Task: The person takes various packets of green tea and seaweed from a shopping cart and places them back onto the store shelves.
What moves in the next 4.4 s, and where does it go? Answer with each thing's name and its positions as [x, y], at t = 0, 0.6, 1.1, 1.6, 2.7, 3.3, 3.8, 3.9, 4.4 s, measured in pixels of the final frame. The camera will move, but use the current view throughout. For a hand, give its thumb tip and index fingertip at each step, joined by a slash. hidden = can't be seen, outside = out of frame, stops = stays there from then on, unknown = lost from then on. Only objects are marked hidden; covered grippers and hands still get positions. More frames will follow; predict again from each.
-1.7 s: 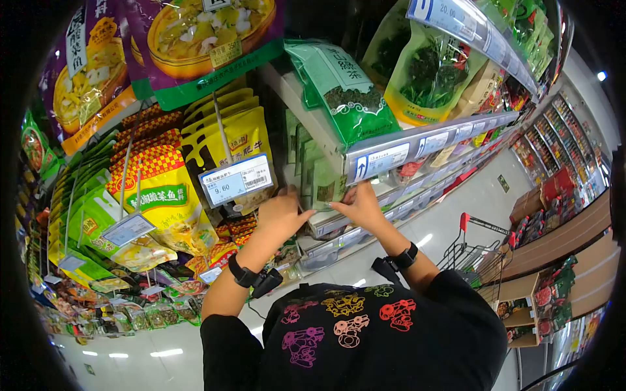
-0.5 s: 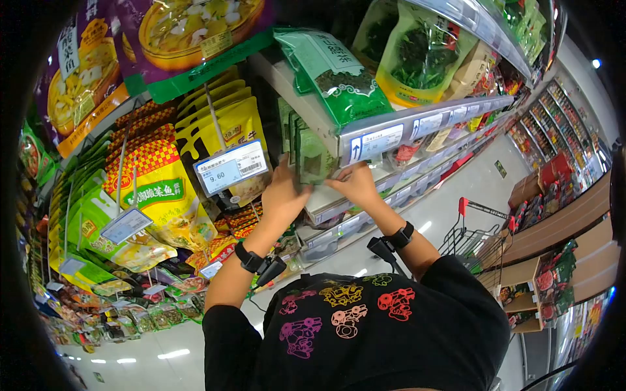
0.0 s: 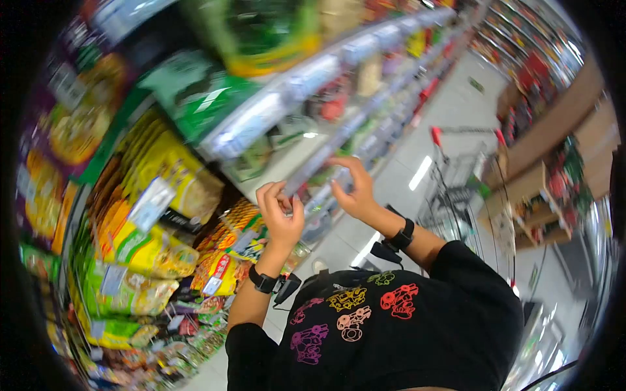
white Biluochun tea packet: hidden [444, 245] [444, 245] [444, 245] [446, 245] [461, 254] [502, 265] [510, 266] [525, 241]
left hand: [294, 198]/[284, 182] [477, 268]/[481, 264] [466, 220]/[466, 221] [443, 223]/[440, 224] [444, 240]/[435, 235] [459, 252]/[457, 250] [511, 267]/[508, 267] [516, 271]/[513, 268] [506, 287]/[518, 280]
right hand: [334, 181]/[335, 161] [486, 275]/[486, 273] [470, 264]/[465, 265] [457, 242]/[453, 250] [457, 249]/[449, 257] [464, 262]/[458, 264] [493, 268]/[487, 265] [506, 270]/[498, 265] [515, 249]/[500, 236]

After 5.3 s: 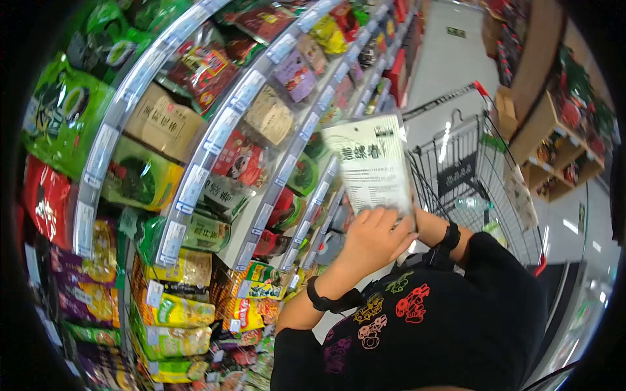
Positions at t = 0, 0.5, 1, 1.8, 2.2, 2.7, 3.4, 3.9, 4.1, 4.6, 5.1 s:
white Biluochun tea packet: [373, 172] [272, 194] [214, 209] [217, 204] stops
left hand: [403, 232]/[398, 219] [271, 225]/[269, 228] [213, 228]/[216, 238] [223, 252]/[221, 256] [263, 269]/[262, 269] [271, 255]/[270, 248] [286, 238]/[285, 226] [285, 222]/[288, 201] [289, 219]/[291, 200] [286, 209]/[290, 198] [305, 204]/[310, 194]
right hand: [381, 169]/[348, 175] [298, 201]/[298, 174] [230, 213]/[220, 188] [229, 243]/[216, 238] [268, 364]/[265, 362] [245, 359]/[235, 363] [257, 321]/[250, 319] [264, 301]/[270, 304] [263, 306]/[270, 306] [225, 313]/[236, 315] [225, 341]/[229, 334]

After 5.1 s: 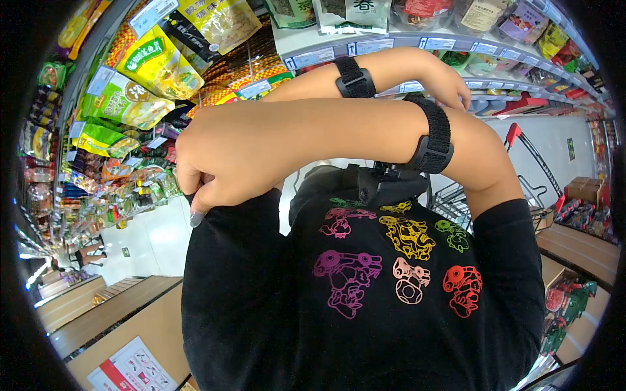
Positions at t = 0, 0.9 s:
left hand: [464, 119]/[462, 111] [437, 109]/[436, 103]
right hand: [208, 212]/[221, 195] [302, 220]/[277, 201]

